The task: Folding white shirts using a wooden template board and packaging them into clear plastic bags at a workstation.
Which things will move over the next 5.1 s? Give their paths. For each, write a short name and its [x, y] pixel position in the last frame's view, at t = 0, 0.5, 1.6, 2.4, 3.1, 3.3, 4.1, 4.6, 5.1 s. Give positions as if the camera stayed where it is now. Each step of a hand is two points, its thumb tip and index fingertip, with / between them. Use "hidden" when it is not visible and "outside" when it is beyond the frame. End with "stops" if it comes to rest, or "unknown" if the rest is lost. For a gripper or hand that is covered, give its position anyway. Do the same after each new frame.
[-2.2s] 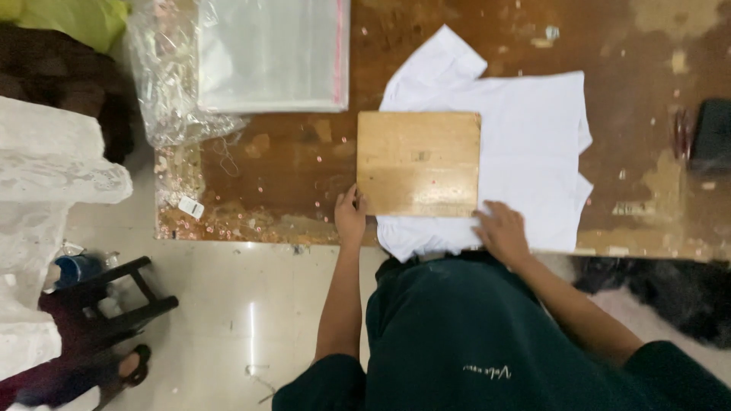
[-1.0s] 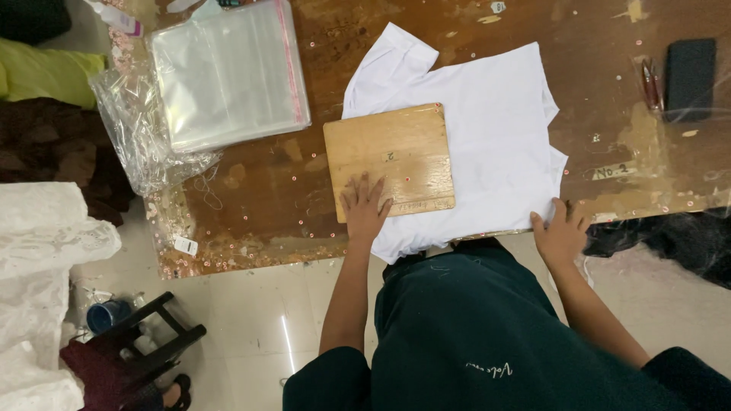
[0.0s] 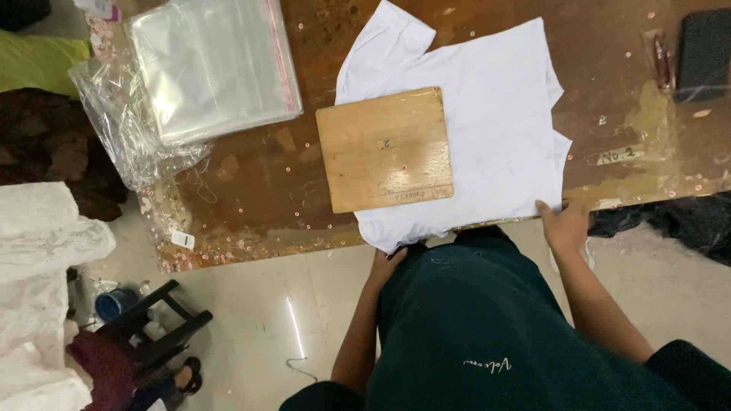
white short-sleeved shirt: [463, 135] [476, 117] [463, 104] [448, 128] [451, 141] [460, 135] stops
left hand: [408, 247]/[393, 235] [379, 192]/[386, 185] [380, 82]/[372, 72] [374, 145]/[376, 135] [383, 124]/[372, 103] [386, 113]/[365, 95] [571, 175]/[569, 142] [567, 184]/[558, 153] [557, 184]/[554, 155]
right hand: [540, 205]/[562, 207] [564, 180]/[570, 179] [526, 83]/[536, 64] [531, 89]/[530, 83] [485, 110]/[496, 82] [485, 103]/[494, 74] [567, 73]/[574, 74] [580, 91]/[586, 81] [583, 66]/[593, 42]

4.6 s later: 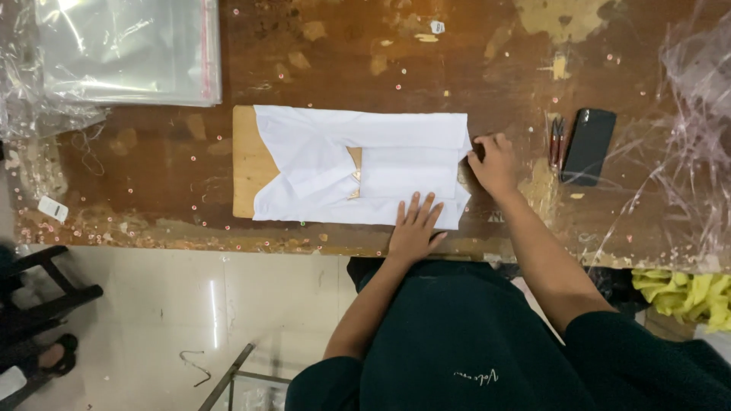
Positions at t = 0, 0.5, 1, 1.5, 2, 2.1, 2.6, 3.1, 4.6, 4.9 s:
white short-sleeved shirt: [365, 168] [361, 166] [336, 164] [285, 173] [282, 172] [277, 168] [280, 164] [277, 166] [261, 148] [313, 168]
wooden template board: [295, 163] [295, 163] [295, 163] [295, 163] [295, 163] [295, 163] [295, 163] [295, 163] [306, 154] [355, 181]
left hand: [446, 235]/[442, 205] [438, 233]/[439, 206] [396, 216]/[402, 199] [238, 219]/[250, 217] [229, 212]/[222, 214] [244, 195]/[234, 184] [271, 178]/[259, 162] [269, 197]/[254, 182] [231, 233]/[220, 234] [294, 247]/[291, 237]
right hand: [473, 152]/[480, 144] [472, 132]/[485, 112] [415, 113]/[416, 108] [248, 115]/[248, 105] [262, 122]/[262, 108] [253, 136]/[245, 121] [252, 63]/[247, 59] [243, 131]/[233, 122] [292, 118]/[289, 103] [371, 147]/[360, 142]

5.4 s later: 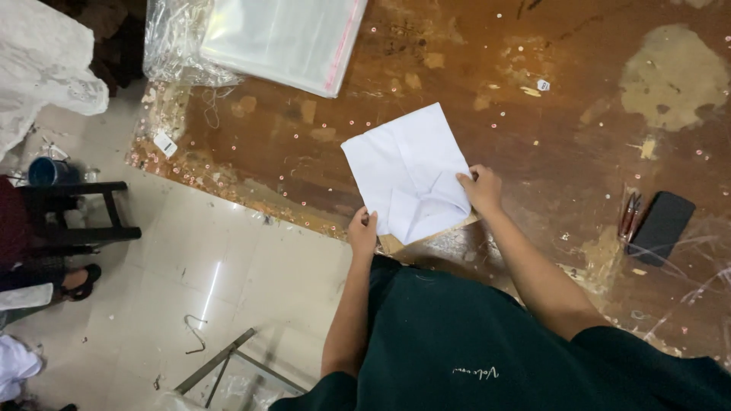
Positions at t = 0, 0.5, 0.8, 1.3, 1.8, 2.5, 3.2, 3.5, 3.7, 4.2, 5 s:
white short-sleeved shirt: [409, 174] [408, 168] [409, 167] [412, 154] [412, 159] [411, 195] [437, 182] [437, 178] [435, 173] [441, 172] [519, 255]
wooden template board: [420, 203] [420, 195] [426, 205] [478, 265] [544, 183] [539, 134] stops
clear plastic bag: [283, 40] [283, 40] [283, 40] [283, 40] [283, 40] [283, 40] [283, 40] [283, 40] outside outside [408, 100]
left hand: [375, 212]/[367, 207] [360, 188]/[355, 180] [391, 151]/[396, 132] [399, 144]/[399, 123] [420, 212]/[423, 195] [391, 225]/[365, 215] [430, 216]/[432, 206] [346, 92]/[346, 84] [319, 61]/[313, 51] [336, 73]/[333, 75] [409, 135]/[407, 126]
right hand: [459, 174]/[469, 171] [475, 200]/[481, 199] [430, 236]/[430, 236] [503, 303]/[499, 307] [552, 237]/[556, 232] [445, 182]/[454, 177] [427, 186]/[441, 191] [430, 182]/[442, 190] [427, 174]/[437, 187] [435, 173]/[443, 186] [513, 257]/[524, 261]

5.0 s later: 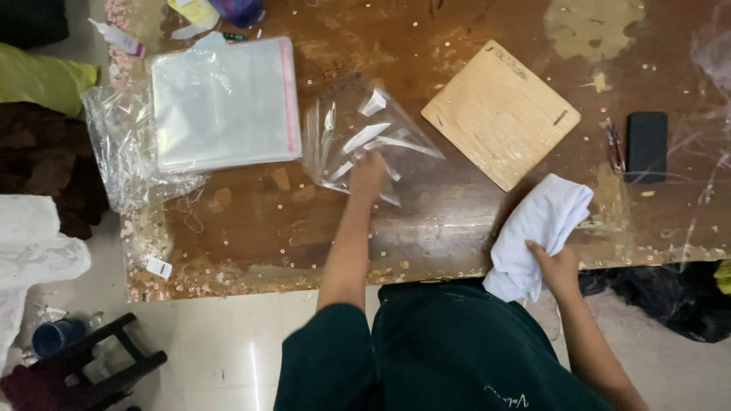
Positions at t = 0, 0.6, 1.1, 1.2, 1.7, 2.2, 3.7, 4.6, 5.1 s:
white short-sleeved shirt: [535, 236] [539, 238] [526, 238] [494, 247] [453, 208] [410, 181] [398, 190] [398, 172] [392, 172]
clear plastic bag: [368, 139] [407, 192] [407, 188] [409, 187] [420, 181] [404, 185] [397, 186] [401, 167] [402, 169]
left hand: [382, 166]/[376, 159] [438, 258]/[432, 249] [464, 227]/[467, 209] [459, 218]/[467, 205] [491, 249]/[501, 231] [500, 276]/[502, 243] [392, 237]/[385, 234] [386, 257]/[366, 230] [393, 262]/[390, 256]
right hand: [530, 242]/[541, 240] [533, 248]/[542, 249] [534, 271]/[535, 257] [518, 280]/[513, 264] [475, 241]/[475, 229] [414, 216]/[426, 193] [436, 216]/[443, 187] [457, 229]/[458, 211] [422, 273]/[413, 263]

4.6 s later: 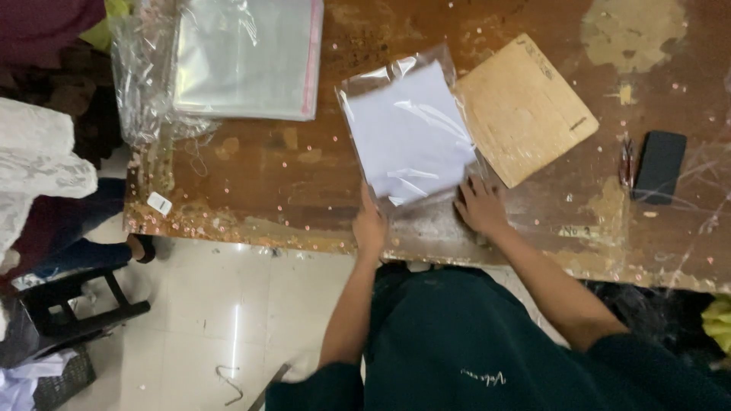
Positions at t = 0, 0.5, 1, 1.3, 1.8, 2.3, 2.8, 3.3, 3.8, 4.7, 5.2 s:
white short-sleeved shirt: [408, 135] [401, 133] [401, 133] [401, 133] [401, 133] [405, 159] [405, 159] [416, 194] outside outside outside
clear plastic bag: [411, 135] [410, 139] [406, 142] [403, 139] [407, 147] [406, 158] [408, 158] [420, 194] outside outside outside
left hand: [381, 215]/[366, 185] [387, 226]/[385, 220] [379, 218]/[382, 217] [360, 210]/[367, 212] [371, 234]/[375, 218] [368, 216]/[364, 217] [405, 237]/[410, 212] [435, 263]/[447, 253] [413, 243]/[421, 234] [446, 256]/[457, 243] outside
right hand: [455, 202]/[459, 185] [413, 238]/[406, 228] [395, 237]/[397, 236] [637, 265]/[647, 250] [486, 211]/[476, 198] [470, 194]/[473, 190] [442, 234]/[435, 206] [429, 162]/[438, 138] outside [451, 239]/[452, 231] outside

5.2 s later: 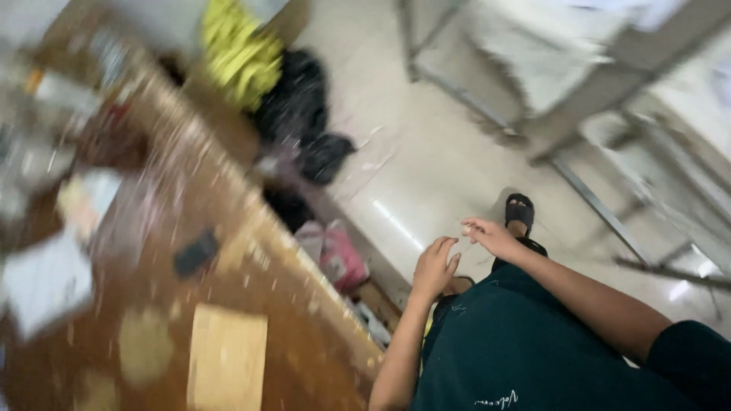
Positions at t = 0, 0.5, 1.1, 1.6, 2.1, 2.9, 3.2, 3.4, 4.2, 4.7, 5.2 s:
white short-sleeved shirt: hidden outside outside outside [506, 118] [281, 284] [246, 344] [276, 397] outside outside outside
left hand: [460, 255]/[458, 240] [715, 161]/outside outside outside [473, 214]/[467, 226] [341, 337]/[353, 334] [357, 395]/[363, 386] outside outside outside outside
right hand: [468, 230]/[462, 225] outside outside outside [578, 150]/[574, 153] [259, 218]/[251, 218] [232, 404]/outside [291, 392]/[275, 404] [287, 339]/[276, 337] [347, 359]/[340, 364] [352, 379]/[339, 376]

